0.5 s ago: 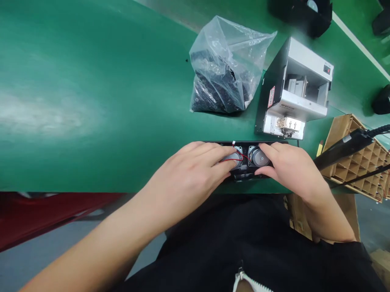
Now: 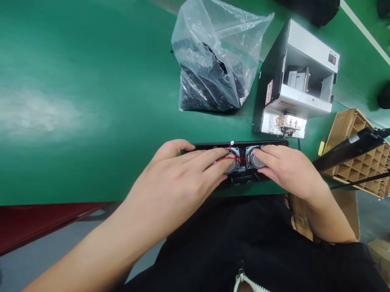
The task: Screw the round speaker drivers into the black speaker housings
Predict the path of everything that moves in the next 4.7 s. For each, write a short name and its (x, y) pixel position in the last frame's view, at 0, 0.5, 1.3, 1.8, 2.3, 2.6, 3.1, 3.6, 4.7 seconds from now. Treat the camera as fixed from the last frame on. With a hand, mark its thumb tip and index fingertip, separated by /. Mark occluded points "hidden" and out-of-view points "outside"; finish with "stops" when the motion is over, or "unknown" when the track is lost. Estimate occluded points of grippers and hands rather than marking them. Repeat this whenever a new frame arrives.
round silver speaker driver with red wire: (256, 157) (255, 158) (254, 158) (253, 159) (254, 157) (254, 158) (253, 159) (256, 160) (266, 163)
left hand: (221, 168)/(231, 163) (223, 167)/(230, 163) (224, 170)/(232, 166) (221, 168)/(228, 164) (220, 167)/(231, 164) (223, 168)/(232, 162) (222, 169)/(233, 162) (224, 169)/(234, 164) (205, 165)/(220, 152)
right hand: (261, 168)/(254, 157) (259, 169)/(251, 155) (258, 169)/(249, 154) (257, 170)/(250, 155) (259, 169)/(252, 157) (259, 169)/(251, 156) (258, 171)/(250, 158) (259, 171)/(252, 156) (277, 165)/(280, 143)

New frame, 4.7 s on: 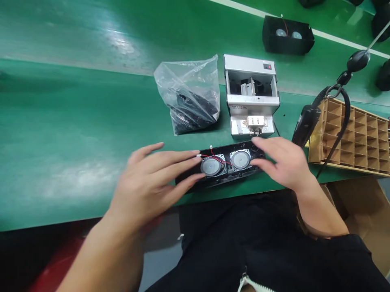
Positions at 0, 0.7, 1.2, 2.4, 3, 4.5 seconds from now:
round silver speaker driver with red wire: (241, 160) (241, 160) (258, 162) (258, 162) (257, 163) (249, 163)
black electric screwdriver: (306, 126) (319, 117) (348, 128) (352, 124) (355, 128) (296, 60)
left hand: (193, 173)/(202, 159) (245, 172)/(253, 169) (253, 168)/(256, 161) (250, 165)/(255, 161) (248, 166)/(253, 159) (242, 170)/(251, 160)
right hand: (253, 160)/(248, 140) (318, 132)/(301, 123) (366, 136)/(336, 110) (357, 134)/(334, 115) (361, 139)/(337, 119) (283, 67)/(269, 39)

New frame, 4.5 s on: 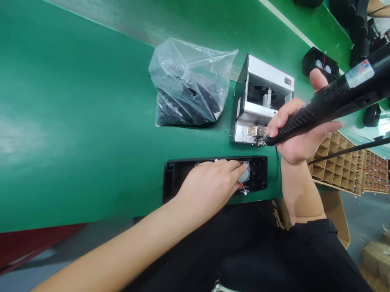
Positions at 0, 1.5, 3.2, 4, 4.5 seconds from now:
black electric screwdriver: (332, 101) (312, 165) (310, 182) (306, 179) (314, 170)
right hand: (342, 120)/(314, 75) (333, 199)/(299, 142) (279, 203)/(281, 148) (287, 194)/(287, 150) (312, 193)/(295, 143)

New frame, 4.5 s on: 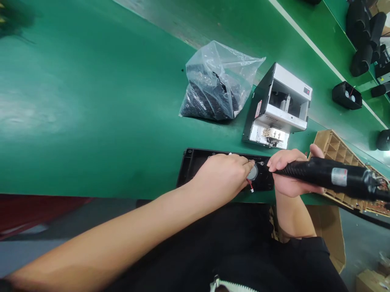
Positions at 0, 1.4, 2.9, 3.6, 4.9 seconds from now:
black electric screwdriver: (326, 174) (296, 182) (372, 170) (388, 139) (356, 182)
right hand: (322, 197)/(309, 148) (281, 196)/(264, 151) outside outside (369, 195)/(341, 166)

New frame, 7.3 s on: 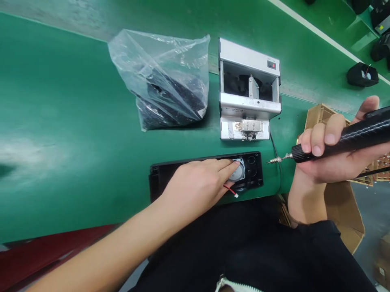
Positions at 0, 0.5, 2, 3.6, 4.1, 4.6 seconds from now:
black electric screwdriver: (347, 138) (352, 68) (301, 93) (301, 157) (292, 152) hidden
right hand: outside/(376, 100) outside (322, 129)/(279, 67) (303, 197)/(269, 134) (265, 187)/(248, 139) unknown

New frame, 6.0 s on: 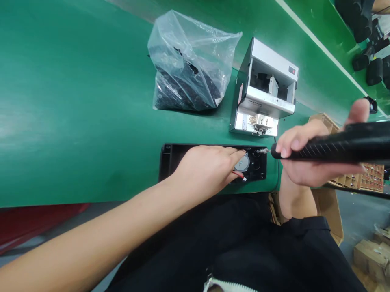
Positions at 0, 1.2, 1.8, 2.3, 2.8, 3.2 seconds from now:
black electric screwdriver: (338, 145) (312, 183) (303, 187) (301, 224) (297, 196) (329, 100)
left hand: (233, 170)/(242, 155) (236, 167)/(233, 166) (236, 169)/(235, 164) (236, 172)/(240, 162) (236, 170)/(241, 161) (217, 177)/(226, 178)
right hand: (383, 194)/(351, 112) (322, 214)/(317, 164) (272, 193)/(277, 155) (274, 219)/(276, 193) (267, 204)/(266, 156) (355, 133)/(334, 66)

